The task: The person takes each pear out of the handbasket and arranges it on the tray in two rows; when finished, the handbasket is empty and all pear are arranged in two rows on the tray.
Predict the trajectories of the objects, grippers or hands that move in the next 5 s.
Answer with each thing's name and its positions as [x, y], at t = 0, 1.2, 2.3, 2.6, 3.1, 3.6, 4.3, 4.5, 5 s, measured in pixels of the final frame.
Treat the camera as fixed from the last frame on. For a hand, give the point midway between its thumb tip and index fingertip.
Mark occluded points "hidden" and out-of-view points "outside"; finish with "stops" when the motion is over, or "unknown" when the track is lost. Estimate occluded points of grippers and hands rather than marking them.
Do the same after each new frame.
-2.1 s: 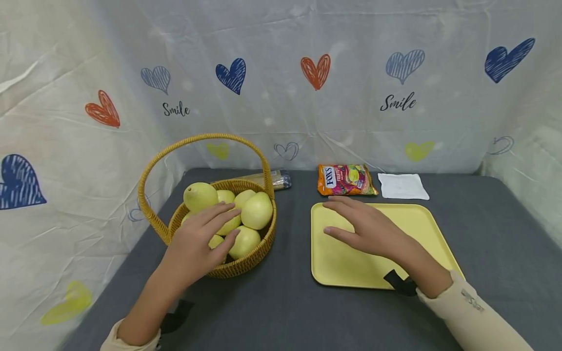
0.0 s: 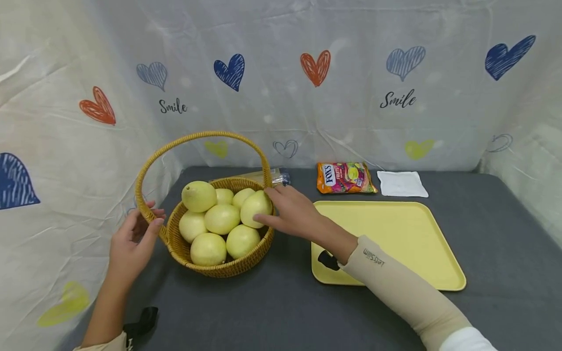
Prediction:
pale yellow pear: [256, 209] [253, 207] [322, 196] [326, 202] stops
left hand: [156, 214] [155, 214] [157, 218] [159, 220] [163, 224] stops
right hand: [257, 206] [248, 203] [317, 193] [322, 201] [320, 205] [318, 202] [282, 189] [260, 193] [219, 194]

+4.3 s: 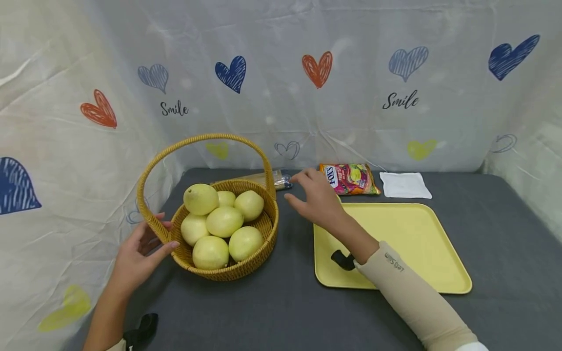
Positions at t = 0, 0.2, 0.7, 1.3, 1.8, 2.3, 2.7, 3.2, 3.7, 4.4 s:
pale yellow pear: [201, 199] [201, 199] [201, 199] [201, 199] [198, 200] [197, 204] [206, 212] [222, 215] [248, 214] [323, 207]
right hand: [284, 192] [263, 195] [221, 197] [193, 199] [189, 204] [190, 206] [198, 211] [213, 209] [242, 208] [319, 201]

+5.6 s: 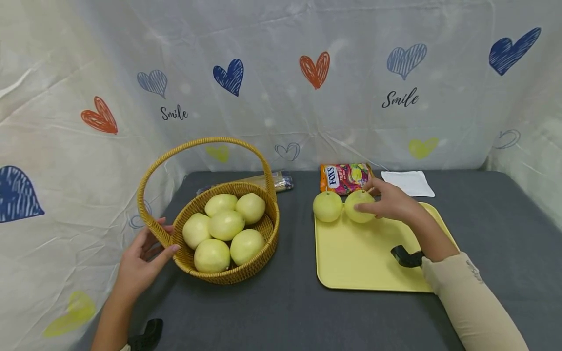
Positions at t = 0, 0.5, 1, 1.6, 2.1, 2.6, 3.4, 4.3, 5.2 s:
pale yellow pear: [227, 225] [227, 225] [227, 225] [227, 225] [227, 225] [225, 223] [242, 203] [246, 210] [285, 218]
right hand: [357, 201] [356, 201] [352, 198] [289, 205] [228, 220] [220, 219] [230, 197] [238, 205] [277, 214]

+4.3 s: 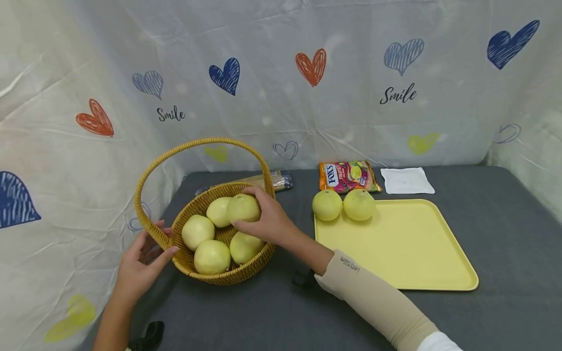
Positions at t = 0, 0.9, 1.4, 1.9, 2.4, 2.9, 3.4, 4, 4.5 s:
pale yellow pear: [243, 211] [283, 218] [321, 211] [357, 202] [388, 190] [396, 197] [392, 203] stops
right hand: [237, 206] [276, 214] [314, 208] [351, 197] [384, 182] [390, 189] [386, 197] stops

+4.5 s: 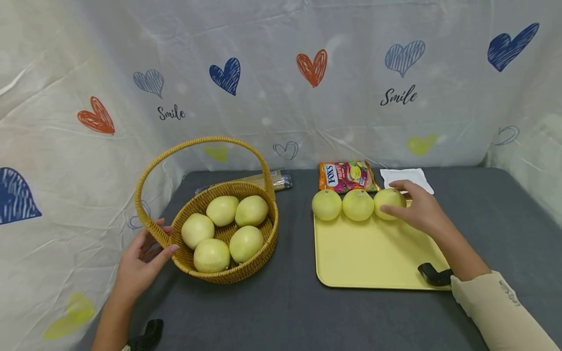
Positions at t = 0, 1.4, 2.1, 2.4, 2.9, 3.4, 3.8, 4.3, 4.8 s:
pale yellow pear: [251, 211] [246, 215] [244, 211] [242, 209] [241, 210] [242, 211] [262, 210] [293, 214] [331, 213]
right hand: [385, 196] [241, 209] [237, 209] [234, 207] [235, 203] [240, 204] [262, 203] [291, 207] [328, 206]

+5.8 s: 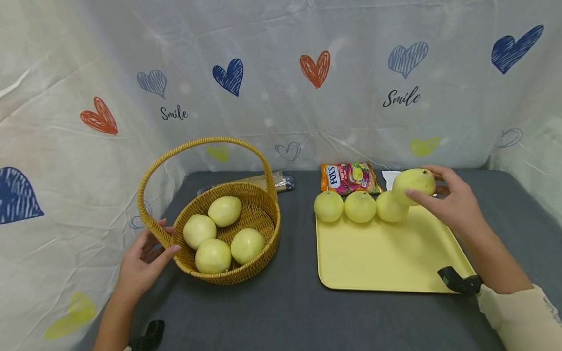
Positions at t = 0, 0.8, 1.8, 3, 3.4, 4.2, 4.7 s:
pale yellow pear: [414, 187] [428, 200] [425, 204] stops
pale yellow pear: [249, 247] [249, 247] [249, 247] [244, 236] [243, 230] stops
right hand: [415, 179] [428, 192] [419, 185] [238, 239] [236, 232] [236, 231] [239, 227]

